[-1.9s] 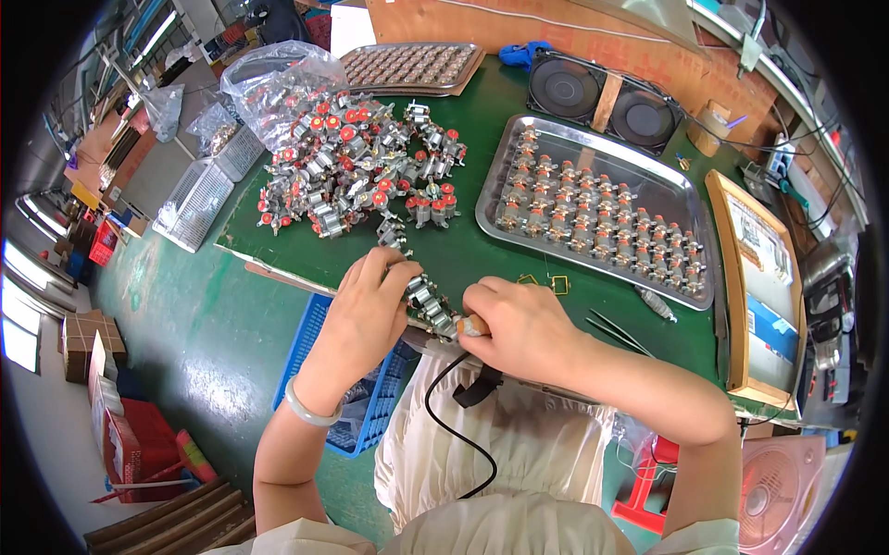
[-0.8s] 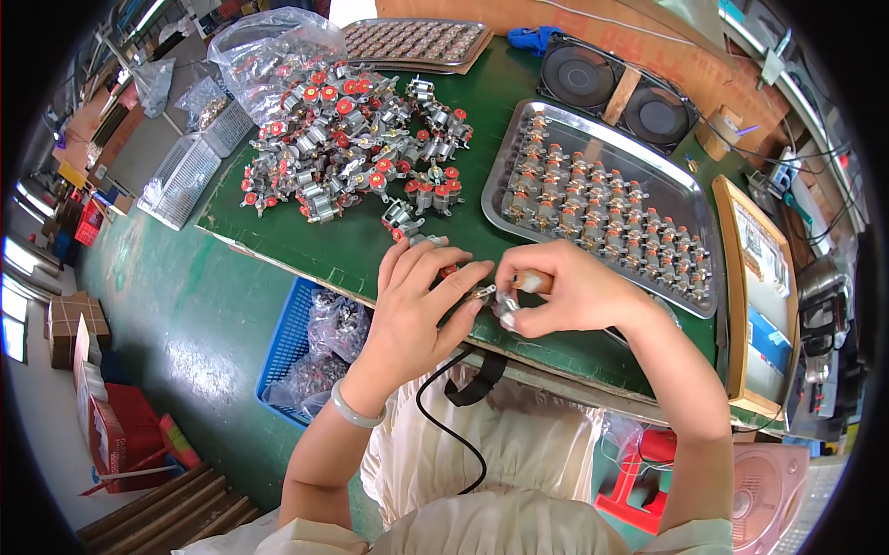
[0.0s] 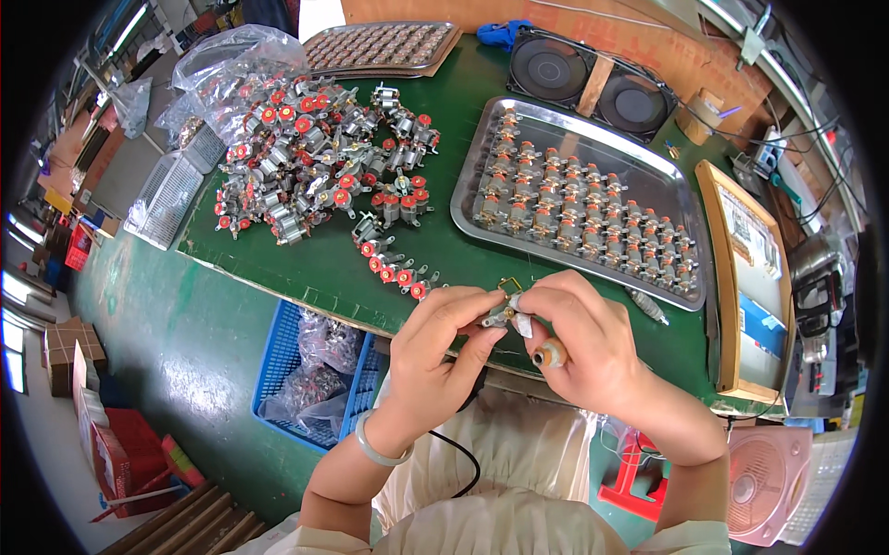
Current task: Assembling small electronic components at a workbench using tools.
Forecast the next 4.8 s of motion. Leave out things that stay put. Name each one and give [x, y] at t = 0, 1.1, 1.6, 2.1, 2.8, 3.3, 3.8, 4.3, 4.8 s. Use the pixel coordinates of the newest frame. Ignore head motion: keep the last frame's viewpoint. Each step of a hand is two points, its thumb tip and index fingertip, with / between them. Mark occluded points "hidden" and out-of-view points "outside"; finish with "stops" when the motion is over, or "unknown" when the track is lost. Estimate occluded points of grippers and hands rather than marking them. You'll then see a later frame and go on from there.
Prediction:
orange-handled screwdriver: [550, 354] [609, 314] [604, 320] [607, 321] [636, 343] [570, 362] [566, 355] [572, 355] [561, 367]
small metal motor with red cap: [506, 316] [521, 326] [539, 327] [546, 329] [533, 326] [507, 296] [508, 290] [507, 304] [526, 319]
small square brass frame: hidden [559, 298] [547, 319] [556, 323] [537, 321] [515, 298] [519, 290] [519, 303] hidden
left hand: [497, 331]/[496, 293] [503, 337]/[505, 314] [528, 324]/[524, 307] [536, 329]/[535, 312] [525, 342]/[518, 312] [495, 312]/[496, 271] [491, 305]/[486, 266] [495, 325]/[481, 276] unknown
right hand: [538, 324]/[528, 303] [574, 322]/[575, 254] [564, 336]/[557, 279] [563, 344]/[572, 275] [605, 325]/[597, 291] [565, 377]/[573, 344] [568, 367]/[568, 331] [575, 367]/[562, 344] [591, 336]/[554, 369]

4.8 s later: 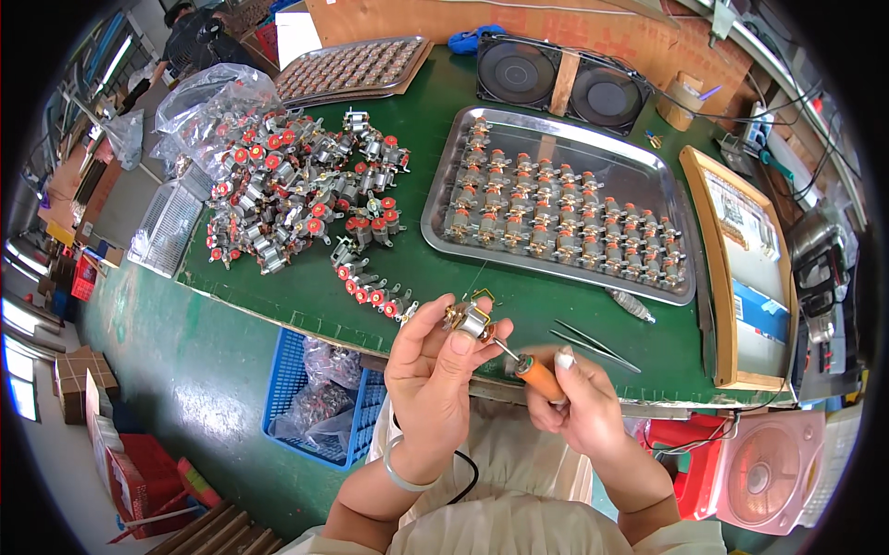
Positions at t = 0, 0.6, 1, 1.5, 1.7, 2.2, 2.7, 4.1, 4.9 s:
orange-handled screwdriver: [538, 376] [615, 329] [584, 297] [578, 290] [578, 289] [579, 289] [572, 278] [615, 322] [620, 339]
small metal motor with red cap: [495, 331] [519, 344] [531, 346] [529, 345] [530, 345] [535, 344] [535, 335] [525, 329] [541, 352]
right hand: [566, 343]/[531, 378] [601, 341]/[612, 292] [583, 308]/[600, 238] [591, 297]/[592, 230] [592, 296]/[590, 229] [568, 301]/[572, 236] [553, 271]/[563, 220] [590, 329]/[599, 317] [580, 334]/[571, 318]

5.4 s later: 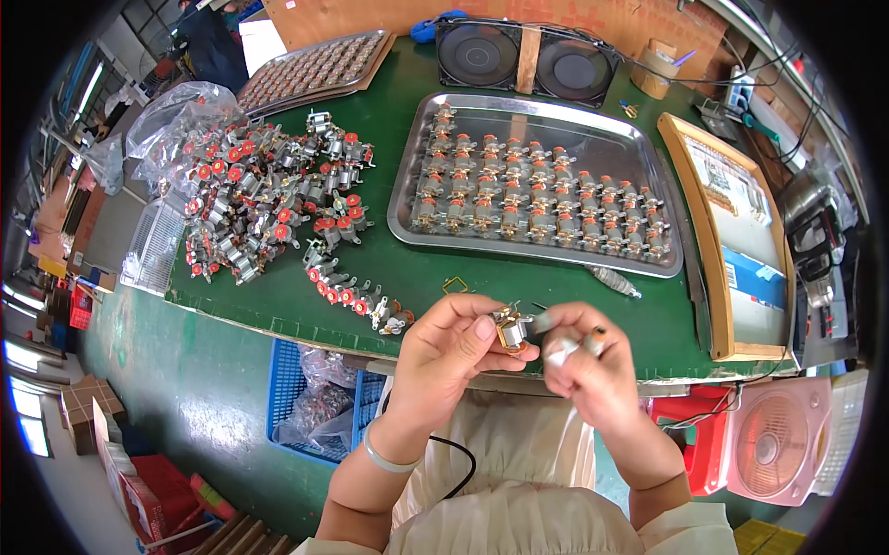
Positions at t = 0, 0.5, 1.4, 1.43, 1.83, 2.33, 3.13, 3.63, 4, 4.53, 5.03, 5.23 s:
orange-handled screwdriver: [593, 341] [575, 346] [587, 327] [587, 326] [605, 365] [589, 369] [603, 348] [581, 347] [568, 327] [548, 298] [530, 272] [431, 338]
small metal motor with red cap: [511, 329] [515, 319] [503, 308] [504, 308] [509, 311] [500, 308] [509, 315] [530, 311] [605, 161] [598, 163] [561, 163] [561, 163]
small square brass frame: [503, 334] [512, 320] hidden hidden hidden [495, 312] [500, 318] [521, 314] hidden hidden hidden hidden
metal tweezers: [558, 318] [558, 318] [560, 317] [559, 314] [564, 335] [542, 347] [556, 366] [577, 341] [589, 324] stops
left hand: [482, 320]/[502, 307] [495, 323]/[491, 307] [481, 316]/[485, 297] [481, 315]/[485, 299] [493, 322]/[492, 306] [509, 335]/[490, 322] [512, 345]/[491, 318] [533, 339]/[511, 303] [524, 322]/[498, 284] [521, 316]/[509, 293] [411, 330]/[413, 316] [380, 317]/[387, 294]
right hand: [552, 345]/[542, 319] [529, 340]/[517, 322] [582, 326]/[588, 299] [580, 327]/[586, 302] [571, 356]/[574, 323] [549, 372]/[548, 347] [569, 377]/[549, 366] [560, 339]/[557, 313] [615, 168]/[609, 160] [610, 166]/[604, 161] [515, 277]/[502, 252] [431, 346]/[429, 313]

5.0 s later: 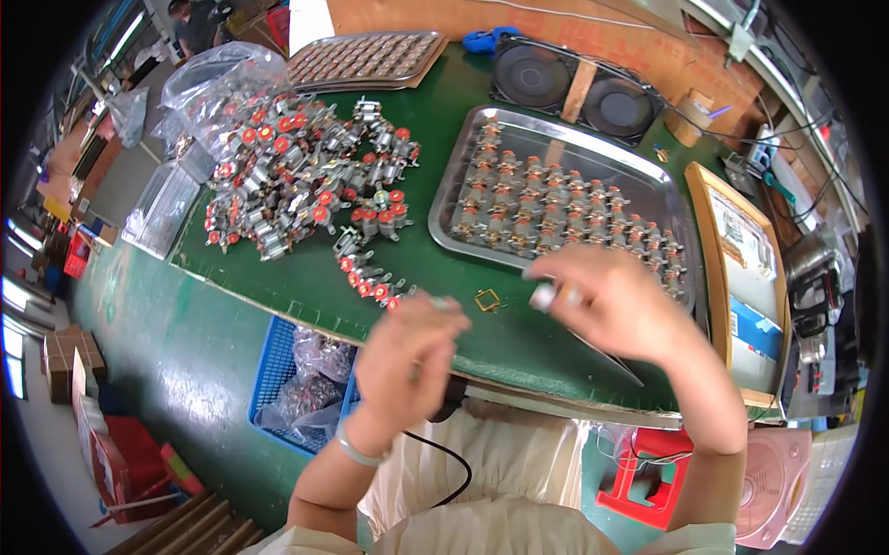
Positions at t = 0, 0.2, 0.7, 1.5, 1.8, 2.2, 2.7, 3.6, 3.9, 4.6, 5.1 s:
orange-handled screwdriver: [569, 296] [462, 345] [473, 343] [496, 361] [532, 314] [511, 310] [538, 314] [529, 328] [563, 321] [567, 333] [600, 342]
small metal motor with red cap: [434, 319] [434, 318] [445, 336] [465, 320] [469, 311] [411, 301] [408, 306] [450, 318] [492, 336] [503, 338] [502, 330]
small square brass frame: [488, 300] [488, 300] [488, 300] [488, 300] [488, 300] [488, 300] [488, 300] [522, 307] [505, 335] [509, 333] [503, 325]
left hand: [449, 335]/[457, 322] [413, 317]/[426, 294] [424, 311]/[432, 289] [449, 329]/[450, 299] [454, 320]/[451, 295] [398, 313]/[391, 291] [395, 318]/[391, 294] [437, 326]/[437, 306] [477, 341]/[477, 322] [487, 337]/[490, 322] [493, 347]/[483, 318]
right hand: [554, 299]/[546, 272] [460, 353]/[465, 320] [457, 345]/[460, 320] [494, 338]/[488, 321] [497, 330]/[503, 312] [514, 315]/[509, 269] [542, 307]/[551, 296] [533, 327]/[527, 272] [525, 339]/[521, 282] [522, 345]/[526, 301] [552, 339]/[560, 303]

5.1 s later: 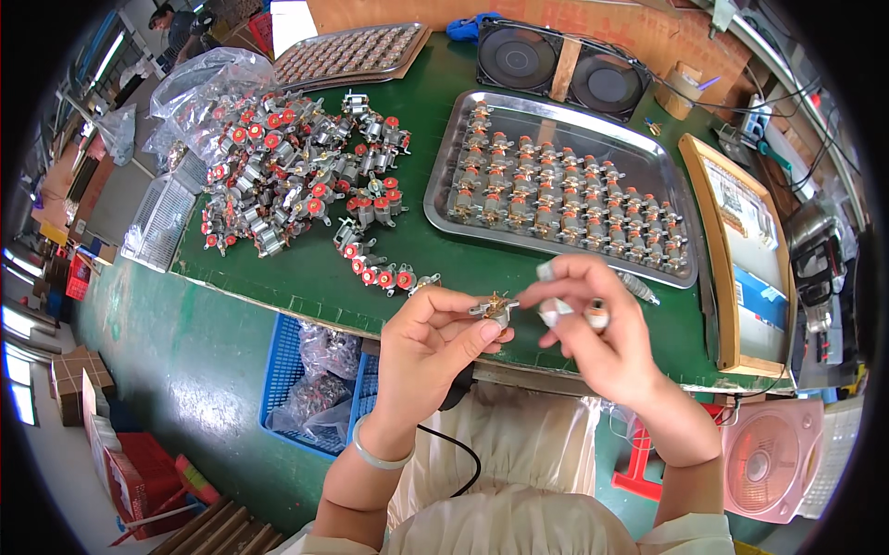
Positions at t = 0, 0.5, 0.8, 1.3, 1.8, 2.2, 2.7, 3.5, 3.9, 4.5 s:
orange-handled screwdriver: [596, 314] [552, 356] [533, 344] [536, 348] [530, 345] [538, 348] [533, 354] [618, 316] [598, 261] [587, 260]
small metal motor with red cap: [496, 309] [470, 291] [466, 287] [463, 289] [462, 291] [458, 295] [464, 295] [498, 295] [540, 312] [537, 314]
small square brass frame: [496, 304] [476, 292] [473, 286] [470, 287] [469, 289] [464, 290] [470, 292] [499, 293] hidden hidden
left hand: [488, 327]/[476, 300] [453, 304]/[455, 264] [450, 303]/[449, 265] [446, 306]/[440, 266] [452, 308]/[442, 267] [448, 316]/[436, 269] [449, 314]/[433, 266] [490, 311]/[482, 268] [532, 328]/[538, 296] [528, 330]/[537, 299]
right hand: [547, 314]/[553, 278] [546, 369]/[549, 327] [552, 356]/[528, 326] [560, 349]/[530, 325] [558, 335]/[520, 333] [561, 352]/[552, 344] [559, 333]/[533, 362] [610, 320]/[615, 289] [595, 274]/[616, 204] [592, 266]/[596, 202]

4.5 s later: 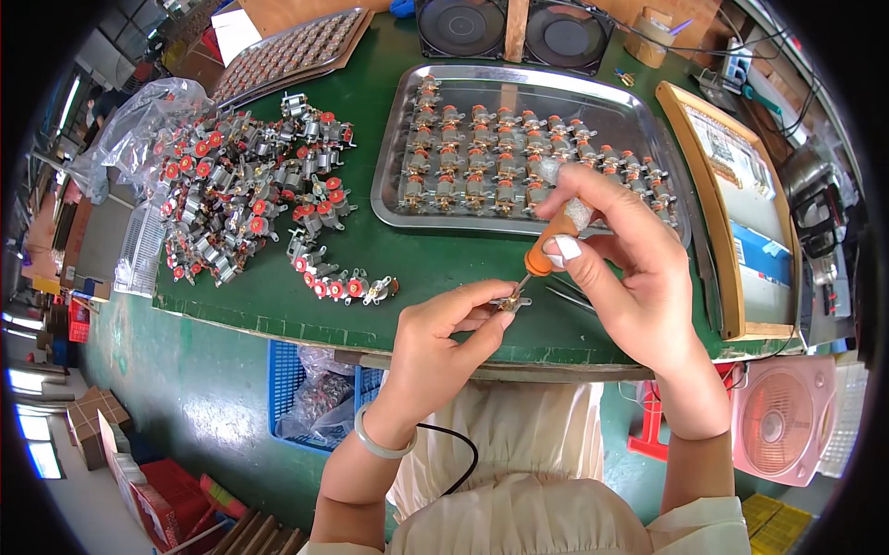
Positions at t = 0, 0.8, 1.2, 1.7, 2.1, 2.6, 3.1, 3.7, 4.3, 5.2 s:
orange-handled screwdriver: [553, 241] [549, 237] [547, 232] [554, 243] [603, 251] [610, 297] [623, 309] [665, 297] [592, 264] [638, 272]
small metal motor with red cap: [511, 301] [513, 298] [511, 295] [509, 296] [499, 293] [516, 311] [525, 321] [517, 306] [525, 306] [523, 301]
left hand: [504, 320]/[509, 285] [509, 318]/[511, 283] [509, 314]/[509, 280] [508, 316]/[510, 281] [502, 315]/[502, 276] [483, 300]/[512, 275] [495, 308]/[525, 285] [514, 324]/[517, 281] [520, 318]/[525, 289] [520, 318]/[523, 284]
right hand: [561, 247]/[557, 171] [553, 232]/[550, 167] [553, 216]/[542, 163] [532, 211]/[569, 222] [591, 218]/[612, 226] [556, 292]/[541, 281] [566, 301]/[559, 288] [643, 302]/[637, 251] [581, 282]/[604, 191] [610, 248]/[637, 246]

